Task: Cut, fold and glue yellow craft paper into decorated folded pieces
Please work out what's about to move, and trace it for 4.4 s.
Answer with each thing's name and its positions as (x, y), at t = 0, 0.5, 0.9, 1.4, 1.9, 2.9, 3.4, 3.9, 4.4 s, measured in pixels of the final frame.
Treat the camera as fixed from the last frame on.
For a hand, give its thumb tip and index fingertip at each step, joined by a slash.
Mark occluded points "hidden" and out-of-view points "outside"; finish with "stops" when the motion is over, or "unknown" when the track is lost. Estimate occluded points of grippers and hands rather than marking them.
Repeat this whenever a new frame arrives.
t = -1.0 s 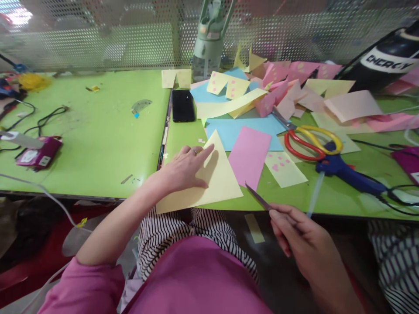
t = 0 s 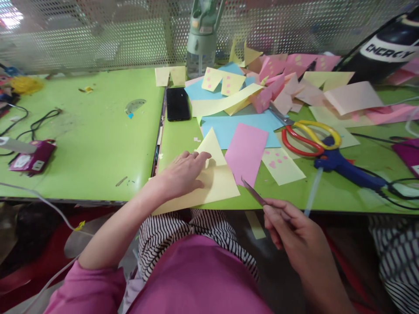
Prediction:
metal tweezers: (259, 199) (259, 205) (256, 206) (253, 201) (264, 199) (263, 194) (262, 191) (236, 194) (233, 198)
left hand: (196, 180)/(207, 162) (195, 180)/(199, 178) (200, 175)/(196, 172) (200, 176)/(193, 171) (199, 175)/(195, 172) (196, 176)/(192, 172) (192, 180)/(198, 175) (203, 169)/(199, 170) (204, 169)/(205, 166)
right hand: (264, 204)/(259, 206) (266, 208)/(260, 210) (259, 206)/(254, 210) (268, 207)/(261, 209) (274, 205)/(269, 201) (286, 197)/(273, 194) (282, 195)/(272, 194) (240, 194)/(252, 203) (235, 198)/(248, 206)

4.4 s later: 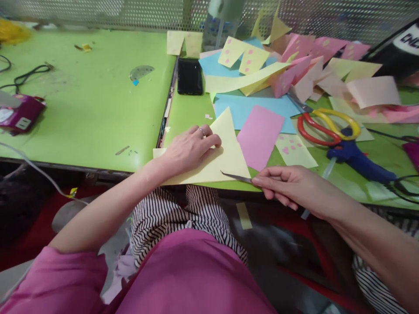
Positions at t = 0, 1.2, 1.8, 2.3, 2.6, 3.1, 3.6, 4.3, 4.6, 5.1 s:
yellow paper triangle: (219, 162) (220, 159) (217, 141) (216, 141) (217, 141) (215, 139) (212, 137) (211, 133) (212, 133) (214, 144)
metal tweezers: (244, 179) (229, 182) (233, 157) (228, 164) (222, 164) (214, 169) (203, 169) (195, 174) (193, 174) (221, 182)
pink paper rectangle: (261, 137) (261, 137) (261, 129) (259, 129) (254, 129) (252, 130) (255, 134) (260, 144) (263, 151) (271, 145)
left hand: (216, 147)/(215, 145) (210, 154)/(213, 150) (204, 152)/(212, 147) (202, 157)/(210, 152) (203, 157)/(210, 151) (200, 155)/(210, 151) (193, 153)/(209, 151) (194, 155)/(210, 152) (195, 155)/(210, 152) (194, 149)/(208, 145)
right hand: (248, 178)/(259, 188) (229, 186)/(245, 189) (234, 157)/(245, 161) (231, 161)/(237, 163) (224, 162)/(231, 165) (213, 165)/(220, 168) (204, 171)/(213, 170) (189, 174)/(202, 177) (187, 173)/(200, 177) (224, 175)/(233, 178)

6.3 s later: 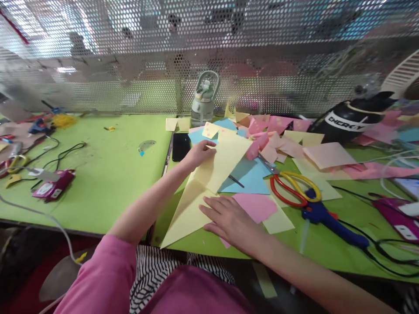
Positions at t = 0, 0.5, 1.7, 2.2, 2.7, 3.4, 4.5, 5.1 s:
yellow paper triangle: (191, 214) (191, 208) (191, 197) (187, 200) (186, 199) (187, 201) (186, 203) (196, 208)
yellow paper offcut with rectangular flap: (223, 159) (222, 148) stops
left hand: (214, 149)/(215, 147) (187, 215)/(189, 199) (187, 217)/(189, 216) (180, 216)/(187, 214) (183, 216)/(188, 212) (183, 222)/(189, 220) (184, 224)/(189, 221) (186, 227)/(192, 227)
right hand: (205, 224)/(201, 209) (210, 216)/(196, 215) (216, 202)/(211, 191) (225, 235)/(226, 210) (238, 218)/(242, 201) (204, 223)/(203, 223) (253, 223)/(248, 214) (223, 230)/(215, 229)

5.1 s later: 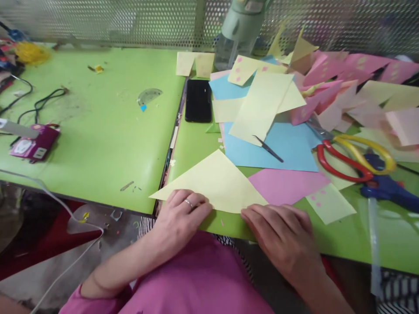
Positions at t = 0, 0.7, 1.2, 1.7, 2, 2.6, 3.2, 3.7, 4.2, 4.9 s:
yellow paper triangle: (216, 184) (217, 181) (216, 178) (218, 178) (218, 179) (221, 178) (221, 177) (221, 178) (220, 181) (219, 182)
left hand: (205, 207)/(211, 206) (168, 190)/(166, 192) (164, 188)/(163, 189) (163, 192)/(161, 196) (160, 192)/(158, 197) (218, 237)/(219, 203) (218, 244)/(212, 199) (212, 241)/(203, 196) (211, 243)/(209, 200) (208, 239)/(209, 202)
right hand: (252, 214)/(241, 211) (246, 206)/(250, 211) (222, 210)/(223, 204) (225, 202)/(231, 204) (225, 203)/(233, 205) (225, 197)/(232, 202) (224, 199)/(231, 203) (224, 200)/(230, 203) (240, 201)/(250, 208) (260, 205)/(263, 212)

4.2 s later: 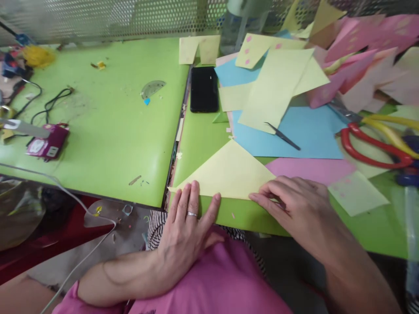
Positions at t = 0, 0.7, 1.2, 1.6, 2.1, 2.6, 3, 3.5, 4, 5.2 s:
left hand: (222, 237)/(220, 193) (219, 232)/(219, 195) (214, 228)/(220, 196) (218, 230)/(221, 196) (211, 227)/(217, 197) (217, 229)/(222, 197) (215, 232)/(222, 196) (196, 226)/(182, 189) (289, 255)/(275, 202) (190, 223)/(180, 198)
right hand: (253, 194)/(264, 201) (276, 197)/(279, 205) (282, 198)/(285, 207) (292, 200)/(292, 203) (299, 199)/(300, 202) (317, 206)/(300, 203) (275, 222)/(280, 198) (262, 225)/(274, 197) (279, 224)/(273, 201) (274, 223)/(275, 195)

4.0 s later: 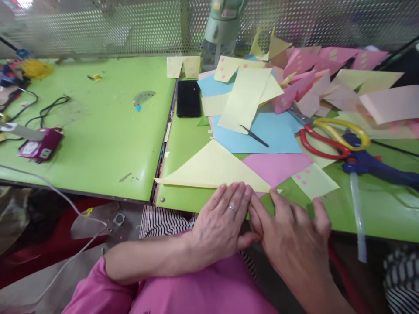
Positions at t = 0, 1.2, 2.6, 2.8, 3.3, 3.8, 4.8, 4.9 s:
yellow paper triangle: (213, 167) (215, 168) (211, 170) (211, 177) (210, 190) (212, 181) stops
left hand: (261, 234)/(249, 190) (176, 213)/(167, 189) (213, 221)/(206, 188) (208, 222)/(206, 196) (187, 214)/(200, 209) (191, 199)/(194, 197) (161, 184)/(156, 187) (160, 184)/(159, 180)
right hand: (254, 209)/(249, 190) (250, 209)/(247, 182) (263, 208)/(268, 179) (261, 208)/(257, 192) (243, 215)/(240, 213) (242, 199)/(243, 204) (239, 193)/(247, 199) (237, 193)/(246, 199)

